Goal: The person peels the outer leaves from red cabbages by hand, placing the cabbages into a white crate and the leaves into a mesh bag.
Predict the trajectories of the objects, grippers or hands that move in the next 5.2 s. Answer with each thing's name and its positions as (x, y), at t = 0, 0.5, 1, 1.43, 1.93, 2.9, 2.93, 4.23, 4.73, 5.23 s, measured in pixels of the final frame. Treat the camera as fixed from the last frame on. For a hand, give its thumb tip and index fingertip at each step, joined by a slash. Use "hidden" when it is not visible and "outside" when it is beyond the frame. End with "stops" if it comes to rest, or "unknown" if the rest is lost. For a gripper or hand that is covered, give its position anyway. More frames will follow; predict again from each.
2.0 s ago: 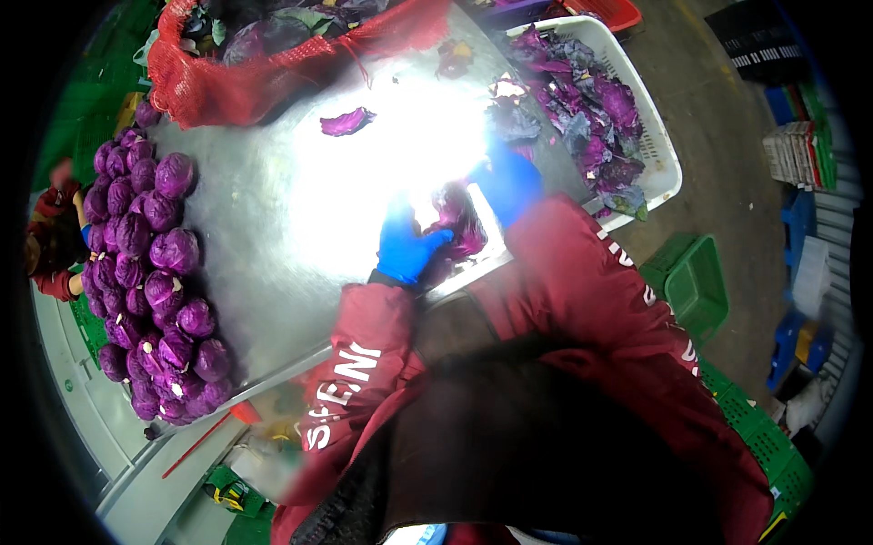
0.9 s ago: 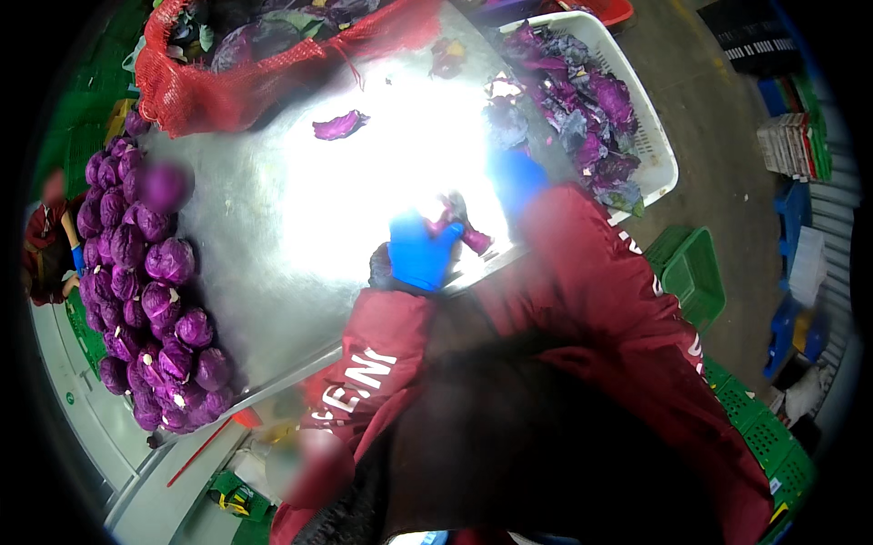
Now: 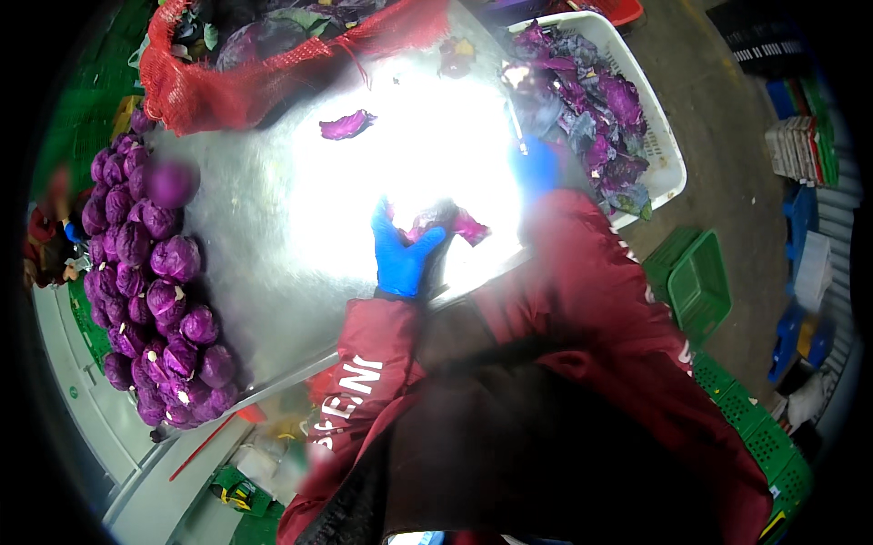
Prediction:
knife with wooden handle: (517, 131) (459, 203) (454, 200) (448, 198) (456, 198) (450, 199) (452, 198) (429, 210) (441, 193) (401, 214)
bunch of grey-purple leaf scraps: (540, 112) (573, 128) (573, 128) (573, 128) (573, 128) hidden hidden hidden hidden hidden
left hand: (443, 232)/(392, 193) (444, 240)/(396, 192) (446, 262)/(414, 193) (449, 250)/(414, 186) (450, 254)/(405, 193) (435, 250)/(392, 202) (432, 247)/(389, 201) (439, 255)/(411, 203) (440, 248)/(415, 198) (425, 246)/(401, 191)
right hand: (506, 142)/(512, 144) (471, 198)/(471, 191) (471, 180)/(479, 153) (445, 220)/(439, 186) (462, 193)/(469, 184) (443, 220)/(448, 189) (447, 220)/(450, 191) (435, 224)/(435, 200) (440, 214)/(440, 198) (424, 213)/(422, 199)

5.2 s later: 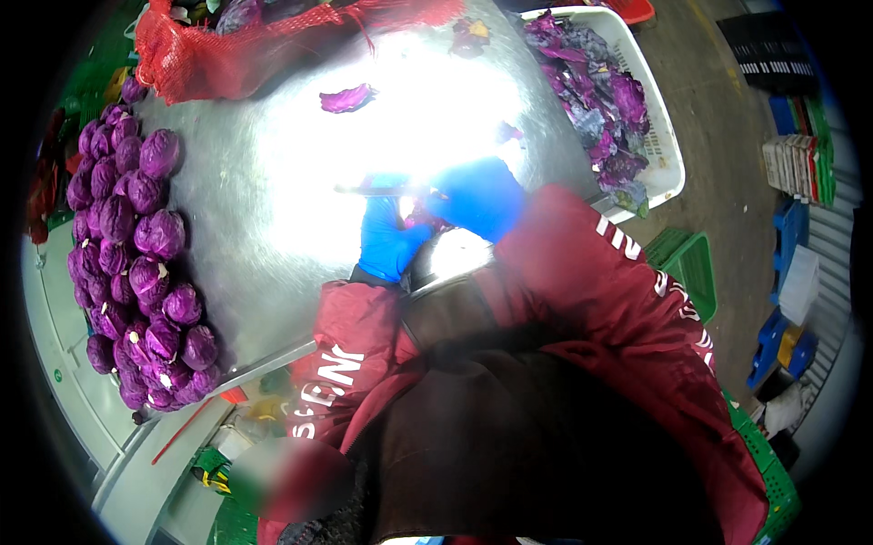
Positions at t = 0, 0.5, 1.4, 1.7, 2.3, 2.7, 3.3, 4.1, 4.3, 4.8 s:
red cabbage: (420, 208) (434, 202) (452, 210) (454, 219) (416, 208) (421, 202) (442, 192) (382, 202) (371, 207) (372, 204)
knife with wooden handle: (406, 191) hidden hidden hidden hidden hidden hidden (365, 151) (404, 171) (421, 177)
left hand: (429, 227)/(409, 167) (432, 229)/(413, 176) (402, 208)/(394, 187) (454, 240)/(443, 200) (405, 192)/(403, 186) (404, 189)/(408, 190) (446, 195)/(417, 164) (331, 196)/(358, 170) (315, 210)/(348, 181) (330, 231)/(352, 174)
right hand: (432, 192)/(430, 177) (458, 164)/(454, 158) (467, 162)/(471, 152) (466, 161)/(478, 150) (421, 206)/(420, 179) (473, 176)/(478, 160) (461, 199)/(466, 190) (424, 193)/(386, 139) (446, 192)/(425, 169) (410, 224)/(385, 131)

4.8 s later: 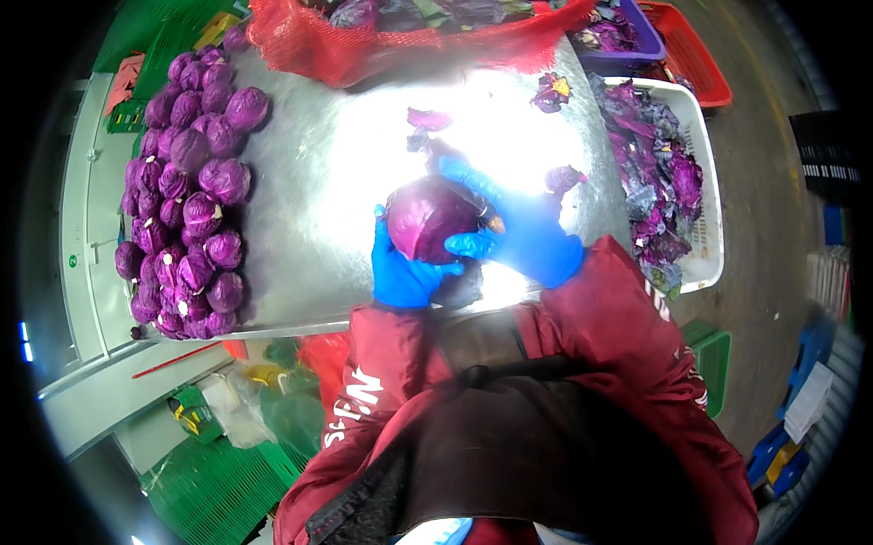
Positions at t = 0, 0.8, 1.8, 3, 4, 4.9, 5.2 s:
red cabbage: (431, 218) (467, 217) (459, 241) (430, 290) (418, 259) (433, 247) (422, 236)
knife with wooden handle: (477, 207) (474, 202) hidden hidden (451, 236) (451, 215) (455, 226)
left hand: (389, 228)/(420, 187) (493, 236)/(451, 189) (472, 266)/(434, 217) (390, 300)/(408, 260) (377, 245)/(406, 224) (400, 229)/(429, 214) (389, 224)/(419, 208)
right hand: (458, 244)/(458, 160) (492, 222)/(498, 190) (501, 201)/(498, 201) (482, 240)/(476, 226) (452, 282)/(438, 225) (440, 240)/(446, 213) (446, 242)/(443, 224)

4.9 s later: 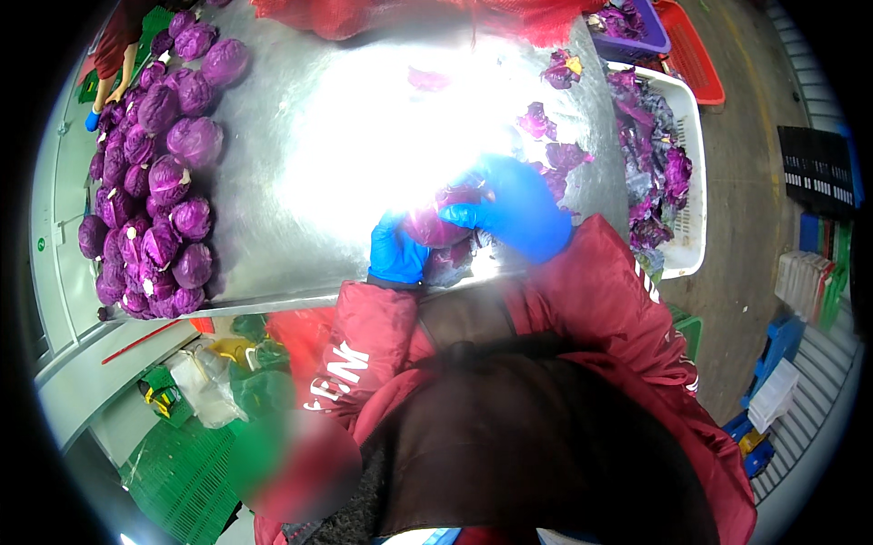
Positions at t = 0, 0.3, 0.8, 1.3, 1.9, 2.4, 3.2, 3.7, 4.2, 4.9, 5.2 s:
red cabbage: (434, 218) (423, 205) (418, 222) (414, 206) (414, 216) (411, 217) (375, 210) (410, 206) (439, 208) (431, 220) (420, 218)
knife with wooden handle: (461, 185) (466, 197) (417, 218) (516, 158) (461, 188) (455, 189) (467, 212) (458, 189) (458, 189) (458, 188) (457, 167)
large purple cabbage leaf: hidden hidden hidden (518, 192) (534, 151) stops
left hand: (395, 197)/(427, 182) (383, 191)/(416, 174) (400, 206)/(415, 194) (456, 222)/(414, 182) (444, 217)/(432, 182) (452, 219)/(449, 195) (431, 214)/(417, 200) (374, 187)/(405, 169) (398, 188)/(437, 173) (411, 209)/(420, 189) (377, 211)/(399, 188)
right hand: (449, 212)/(454, 183) (456, 215)/(452, 194) (450, 240)/(445, 212) (506, 186)/(513, 152) (450, 223)/(449, 184) (457, 224)/(455, 177) (460, 243)/(458, 200) (443, 219)/(449, 172) (486, 148)/(490, 142) (434, 202)/(447, 170) (447, 181)/(443, 177)

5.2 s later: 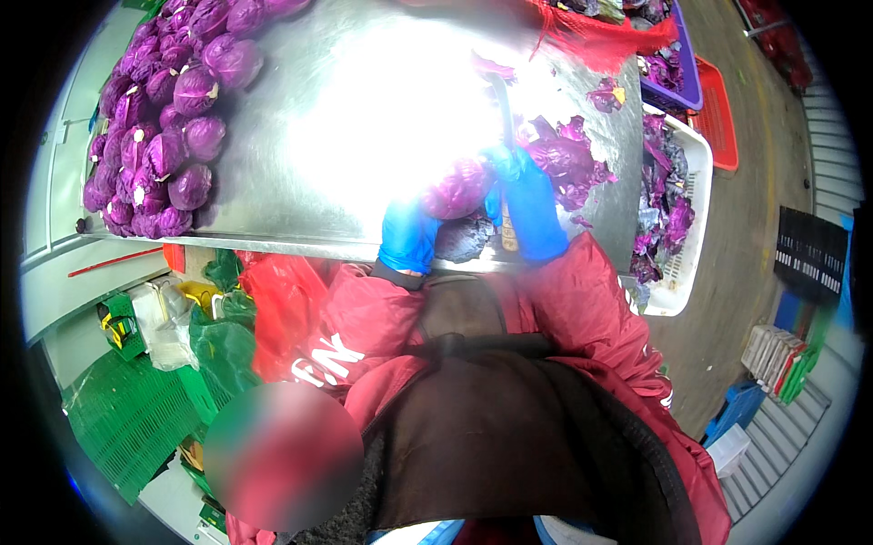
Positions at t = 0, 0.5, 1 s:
red cabbage: (454, 187) (439, 173) (425, 170)
left hand: (416, 167)/(440, 154) (371, 158)/(407, 145) (377, 139)/(420, 133)
right hand: (495, 156)/(487, 154) (467, 175)/(468, 143) (474, 149)/(472, 143)

